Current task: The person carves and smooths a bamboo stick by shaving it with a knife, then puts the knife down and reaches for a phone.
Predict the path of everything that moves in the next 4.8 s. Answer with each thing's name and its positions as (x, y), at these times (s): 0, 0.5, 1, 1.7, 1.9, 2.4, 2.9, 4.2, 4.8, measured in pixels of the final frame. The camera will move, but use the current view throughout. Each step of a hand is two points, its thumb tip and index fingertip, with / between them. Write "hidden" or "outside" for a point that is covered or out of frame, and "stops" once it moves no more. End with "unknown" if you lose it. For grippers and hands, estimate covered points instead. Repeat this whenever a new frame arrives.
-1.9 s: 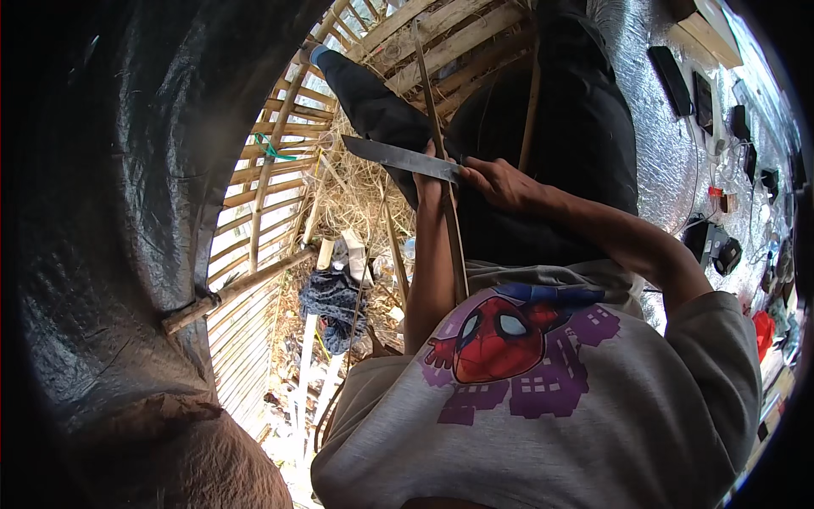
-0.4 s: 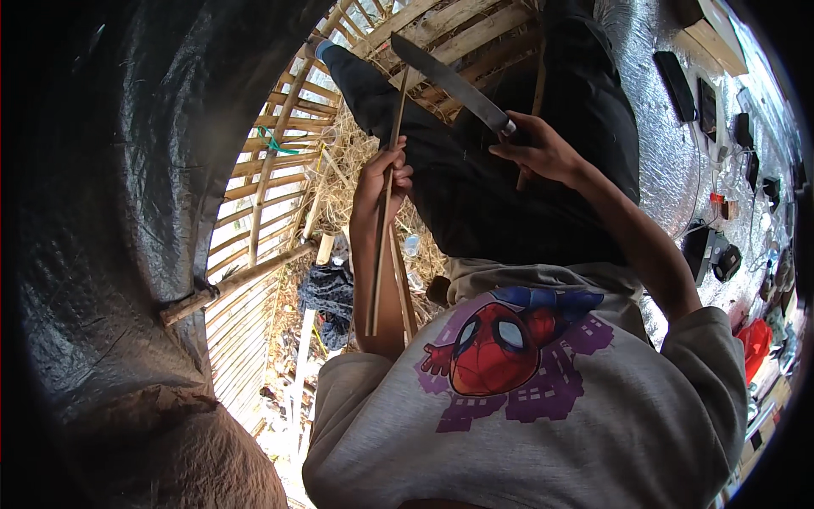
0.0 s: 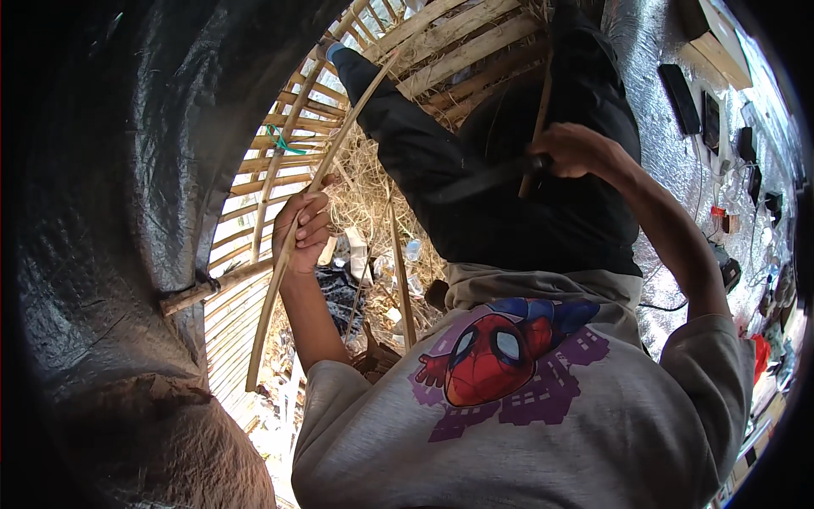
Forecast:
long steel knife: (490, 179) (490, 95) (431, 219) (553, 71) (608, 163) (637, 214) (646, 112) (484, 120) (504, 41)
long flat bamboo stick: (309, 197) (294, 184) (301, 186) (356, 165) (394, 161) (464, 137) (502, 93) (574, 6) outside
left hand: (305, 193)/(331, 177) (290, 197)/(310, 175) (297, 200)/(314, 176) (361, 202)/(365, 171) (405, 197)/(407, 166) (451, 218)/(459, 192) (477, 227)/(488, 188) (497, 189)/(500, 164) (499, 184)/(490, 157)
right hand: (554, 163)/(541, 156) (545, 116)/(532, 108) (493, 174)/(489, 169) (582, 79)/(579, 71) (658, 143)/(654, 135) (677, 210)/(677, 205) (665, 147)/(670, 149) (567, 123)/(577, 114) (584, 52)/(582, 34)

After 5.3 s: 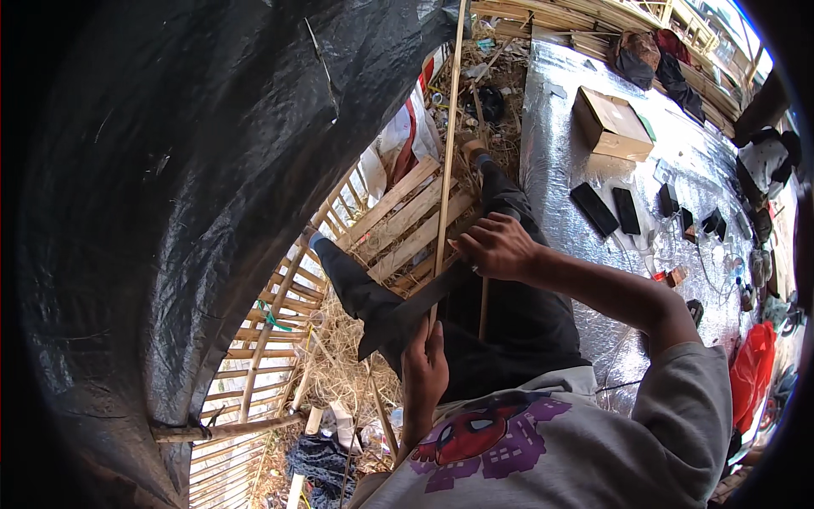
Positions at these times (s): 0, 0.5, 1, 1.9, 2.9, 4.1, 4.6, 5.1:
long steel knife: (427, 296) (424, 256) (531, 84) (431, 257) (491, 101) (504, 59) (389, 175) (432, 208)
long flat bamboo stick: (446, 178) (415, 165) (433, 188) (450, 178) (477, 174) (475, 154) (445, 130) (476, 139)
left hand: (437, 325)/(431, 312) (419, 315)/(414, 305) (430, 337)/(432, 342) (438, 323)/(435, 308) (450, 345)/(447, 343) (438, 352)/(437, 343) (412, 328)/(420, 328) (434, 334)/(433, 337)
right hand: (465, 250)/(466, 242) (464, 200)/(459, 189) (561, 104)/(566, 107) (481, 227)/(471, 215) (530, 114)/(542, 115) (488, 82)/(501, 101) (435, 223)/(446, 205) (501, 191)/(506, 168)

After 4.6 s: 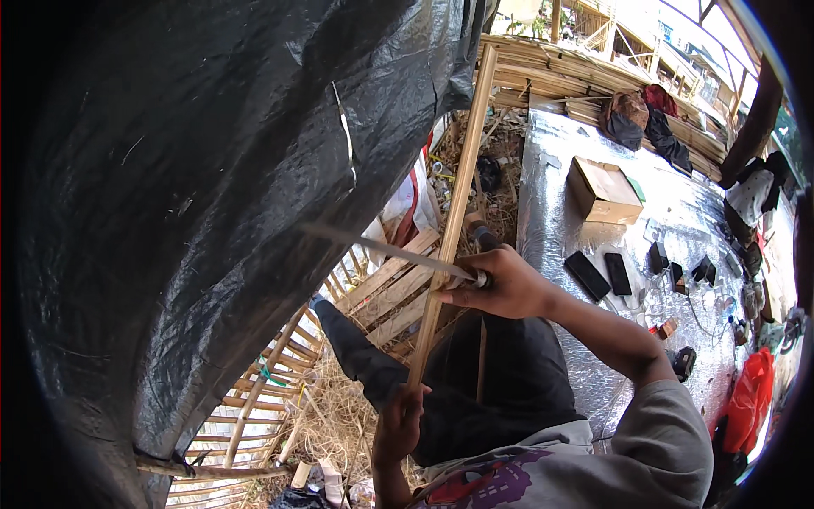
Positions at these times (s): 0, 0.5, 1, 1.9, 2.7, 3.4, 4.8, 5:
long steel knife: (407, 256) (443, 287) (431, 256) (507, 60) (535, 197) (558, 208) (461, 288) (452, 301)
long flat bamboo stick: (457, 214) (483, 223) (448, 223) (471, 227) (469, 230) (509, 289) (472, 259) (474, 258)
left hand: (418, 394)/(424, 394) (441, 399)/(439, 402) (432, 408)/(428, 413) (443, 407)/(440, 417) (445, 389)/(443, 392) (464, 402)/(461, 394) (439, 392)/(434, 386) (432, 392)/(428, 383)
right hand: (448, 302)/(457, 285) (505, 271)/(510, 251) (502, 236)/(504, 218) (553, 87)/(558, 90) (528, 246)/(524, 248) (520, 245)/(520, 249) (484, 325)/(486, 326) (484, 323)/(487, 324)

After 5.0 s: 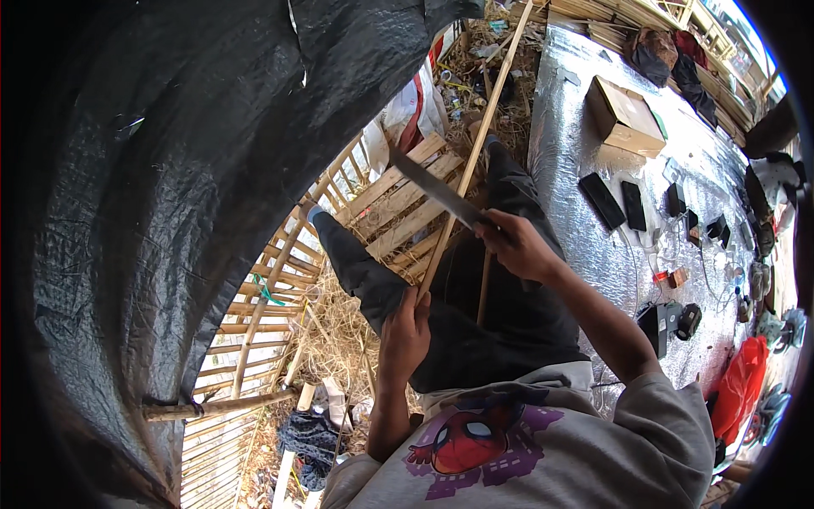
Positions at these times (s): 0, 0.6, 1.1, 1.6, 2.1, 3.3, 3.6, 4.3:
long steel knife: (448, 199) (454, 176) (437, 222) (431, 230) (448, 211) (432, 217) (429, 217) (454, 203)
long flat bamboo stick: (476, 153) (471, 145) (467, 147) (468, 135) (470, 180) (459, 166) (460, 168) (463, 196)
left hand: (423, 302)/(419, 291) (423, 294)/(415, 282) (421, 291)/(413, 287) (431, 281)/(417, 270) (405, 328)/(396, 318) (404, 317)/(398, 321) (404, 313)/(398, 314) (409, 314)/(404, 317)
right hand: (484, 226)/(487, 228) (480, 212)/(482, 230) (462, 251)/(466, 263) (462, 258)/(471, 269) (472, 238)/(480, 255) (457, 242)/(467, 260) (461, 225)/(465, 244) (469, 229)/(473, 248)

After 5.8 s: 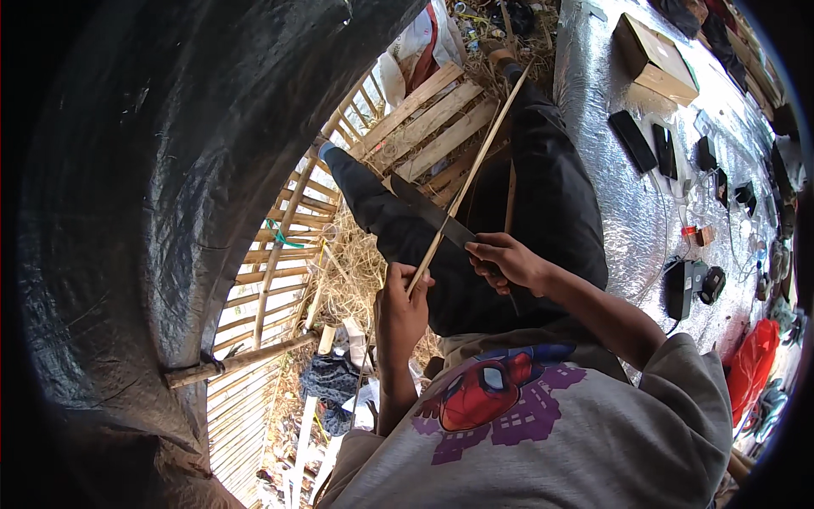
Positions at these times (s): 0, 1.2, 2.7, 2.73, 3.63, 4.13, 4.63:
long steel knife: (445, 224) (443, 219) (451, 257) (451, 257) (440, 261) (419, 258) (372, 292)
left hand: (424, 272)/(415, 274) (420, 262)/(410, 254) (423, 260)/(415, 248) (423, 259)/(416, 248) (418, 250)/(415, 250) (417, 251)/(415, 246) (426, 245)/(416, 240)
right hand: (470, 243)/(480, 263) (468, 244)/(477, 265) (482, 283)/(489, 305) (483, 284)/(490, 305) (474, 287)/(483, 308) (453, 282)/(463, 302) (408, 312)/(419, 326)

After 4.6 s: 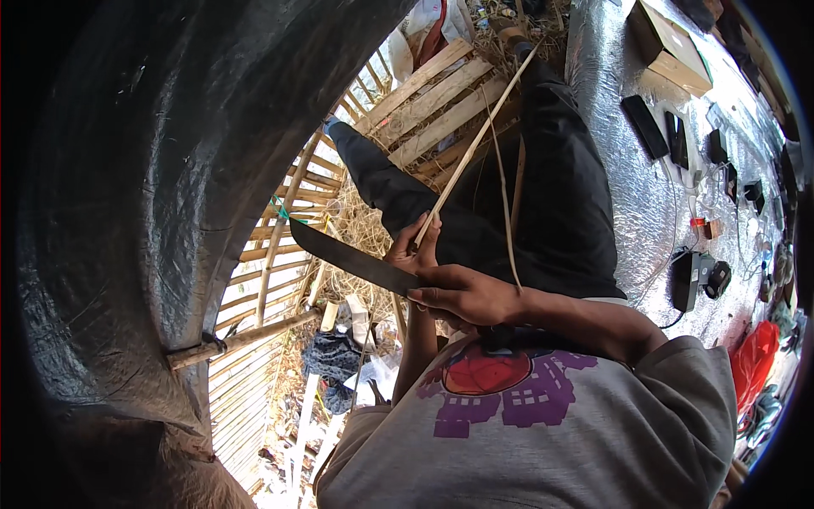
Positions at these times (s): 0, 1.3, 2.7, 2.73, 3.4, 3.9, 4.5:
long steel knife: (375, 271) (408, 237) (458, 158) (458, 145) (493, 171) (510, 162) (411, 203)
long flat bamboo stick: (473, 148) (485, 149) (487, 136) (490, 129) (496, 99) stops
left hand: (432, 222)/(422, 217) (432, 254)/(431, 257) (408, 262)/(411, 265) (410, 262)/(414, 266) (426, 177)/(417, 171) (444, 182)/(431, 157) (445, 162)/(448, 168)
right hand: (413, 292)/(424, 307) (464, 246)/(473, 239) (496, 176)/(501, 171) (498, 174)/(503, 170) (507, 188)/(516, 190) (527, 186)/(538, 187) (474, 216)/(487, 213)

